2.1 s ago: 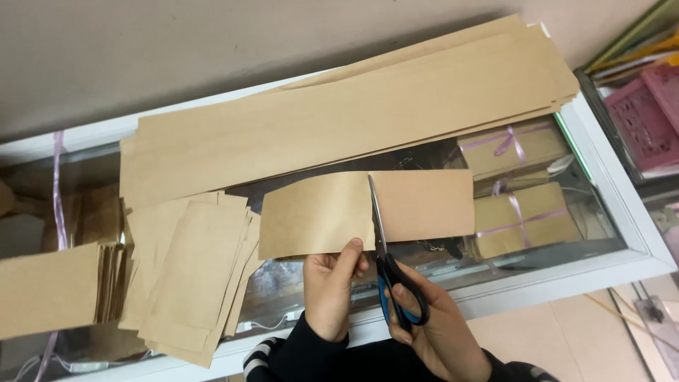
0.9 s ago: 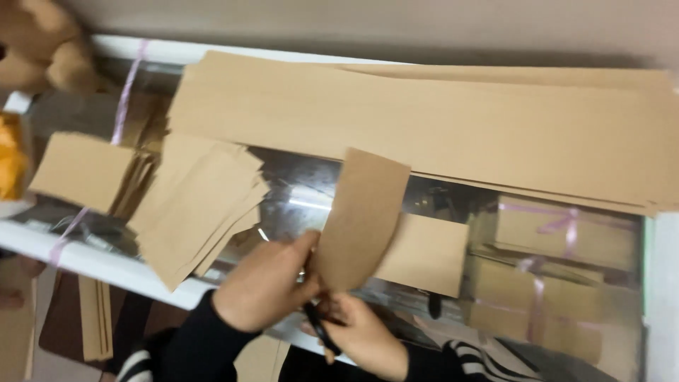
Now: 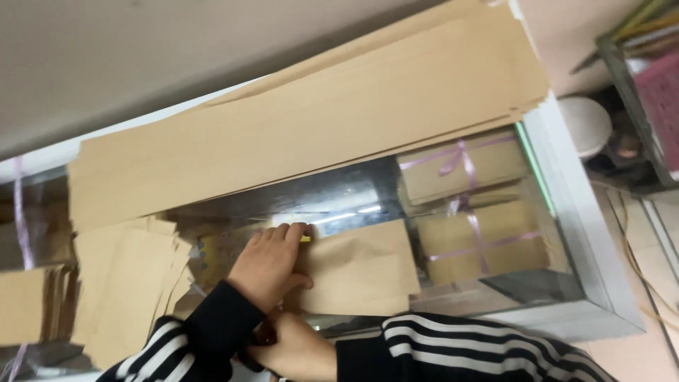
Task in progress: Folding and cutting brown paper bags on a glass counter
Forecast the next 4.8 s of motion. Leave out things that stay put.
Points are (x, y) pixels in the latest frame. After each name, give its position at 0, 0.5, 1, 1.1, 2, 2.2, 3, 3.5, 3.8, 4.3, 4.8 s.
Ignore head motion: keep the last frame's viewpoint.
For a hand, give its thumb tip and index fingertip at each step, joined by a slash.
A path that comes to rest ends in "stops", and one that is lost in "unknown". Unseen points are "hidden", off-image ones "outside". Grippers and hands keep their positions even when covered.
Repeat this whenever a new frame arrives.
black and blue scissors: (256, 342) (246, 333) (356, 256) (371, 238) (495, 221) (510, 227) (521, 219) stops
short brown paper piece: (352, 267) (303, 233) (122, 298) (122, 289) (122, 289) (122, 289) (122, 289) hidden hidden hidden hidden
short brown paper piece: (355, 278) (317, 234) hidden hidden hidden hidden hidden hidden hidden hidden hidden
long brown paper strip: (313, 125) (313, 125) (313, 125) (313, 125) (281, 146) (256, 149) (162, 212) (97, 255) (94, 258) (92, 257) (88, 253)
left hand: (307, 285)/(305, 239) (252, 271)/(235, 238) (89, 335)/(63, 307) (76, 338)/(34, 319) (75, 212)/(63, 203) (44, 202)/(44, 204) unknown
right hand: (251, 350)/(254, 338) (237, 346)/(244, 319) (356, 273)/(362, 238) (368, 258)/(380, 230) (491, 253)/(507, 221) (504, 246)/(525, 213) (265, 273)/(267, 245) (248, 282)/(252, 260) (253, 279)/(259, 238) (256, 281)/(257, 250) (265, 282)/(258, 263)

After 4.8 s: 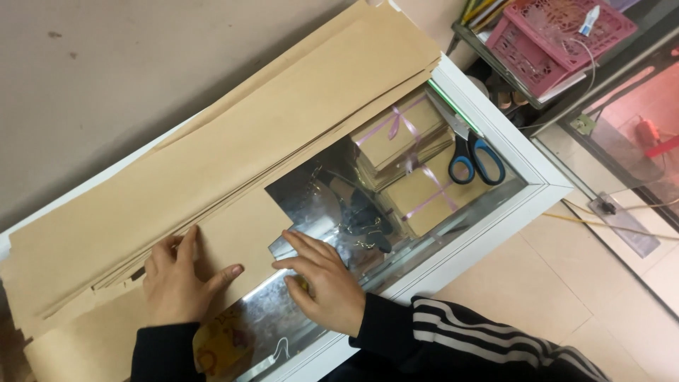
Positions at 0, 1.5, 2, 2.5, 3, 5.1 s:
long brown paper strip: (58, 359) (90, 374) outside outside outside (256, 230)
left hand: (239, 267)/(192, 226) (231, 264)/(217, 265) (241, 265)/(209, 284) (237, 258)/(234, 259) (231, 258)/(228, 263) outside
right hand: (288, 278)/(273, 266) (283, 266)/(294, 228) (281, 264)/(302, 220) (292, 253)/(297, 231) (296, 255)/(295, 235) unknown

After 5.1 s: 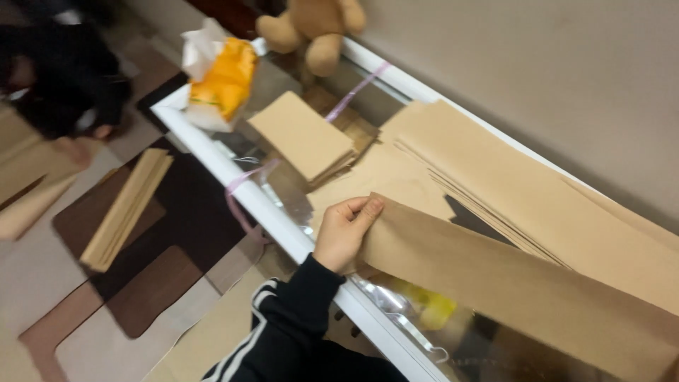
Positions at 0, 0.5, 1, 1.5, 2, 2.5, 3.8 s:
long brown paper strip: (520, 292) (485, 266) (484, 253) (499, 277) (498, 291) (554, 258) (607, 377)
left hand: (381, 201)/(386, 205) (366, 194)/(359, 202) (367, 175)/(370, 182) (372, 187)/(383, 188) (368, 199)/(379, 207) (394, 211)/(405, 213) (450, 378)/(457, 369)

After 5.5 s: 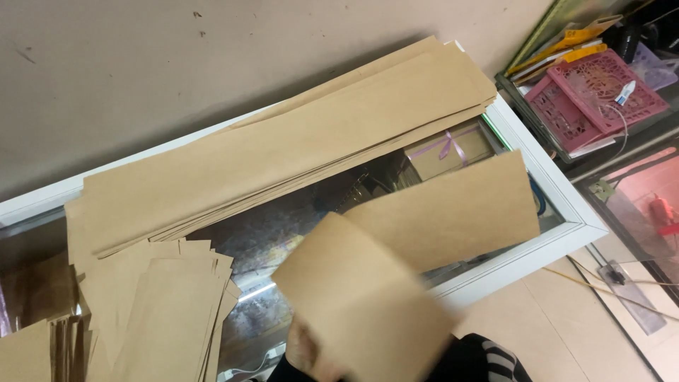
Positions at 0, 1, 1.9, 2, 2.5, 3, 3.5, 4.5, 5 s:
black and blue scissors: (538, 199) (538, 199) (538, 199) (538, 199) (538, 199) (508, 176) (521, 199) (303, 260) (267, 237)
long brown paper strip: (398, 260) (275, 190) (262, 182) (267, 183) (273, 181) (256, 190) (260, 188) (267, 181) (238, 185)
left hand: (318, 293)/(364, 273) (280, 201)/(261, 197) (254, 191)/(255, 183) (258, 190)/(266, 188) (265, 193)/(273, 189) (247, 187)/(260, 178) (255, 188)/(273, 212) (261, 191)/(266, 185) (232, 194)/(237, 185)
right hand: (343, 298)/(338, 288) (482, 151)/(493, 146) (431, 139)/(422, 124) (433, 134)/(419, 123) (442, 132)/(429, 124) (512, 188)/(510, 173) (518, 202)/(526, 182) (325, 259)/(305, 252) (285, 238)/(276, 228)

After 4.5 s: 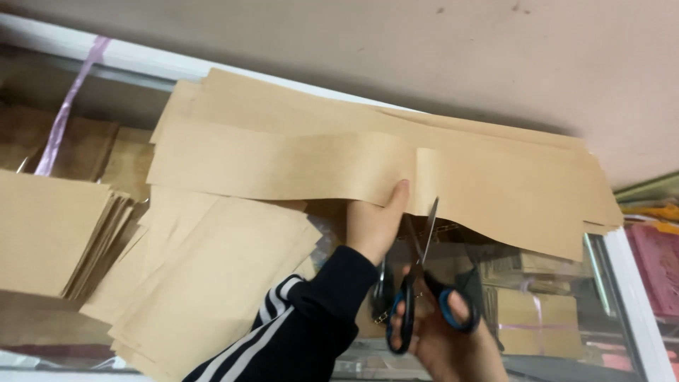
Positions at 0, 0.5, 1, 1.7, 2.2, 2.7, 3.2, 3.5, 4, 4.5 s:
black and blue scissors: (422, 281) (405, 236) (414, 237) (419, 241) (420, 242) (421, 249) (422, 252) (421, 256) (416, 255) (413, 248)
long brown paper strip: (408, 177) (393, 165) (398, 166) (404, 169) (407, 172) stops
left hand: (403, 183)/(397, 180) (386, 170)/(385, 164) (389, 172)/(387, 164) (395, 177)/(392, 164) (399, 178)/(394, 166) (400, 179)/(392, 164) (399, 179)/(392, 169) (397, 181)/(389, 174) (395, 181)/(393, 182) (398, 183)/(392, 173)
right hand: (452, 294)/(408, 270) (426, 249)/(395, 229) (435, 250)/(405, 235) (441, 253)/(408, 235) (435, 254)/(407, 236) (424, 263)/(410, 259) (422, 270)/(417, 252) (422, 273)/(418, 252) (414, 271)/(413, 257) (413, 258)/(402, 265)

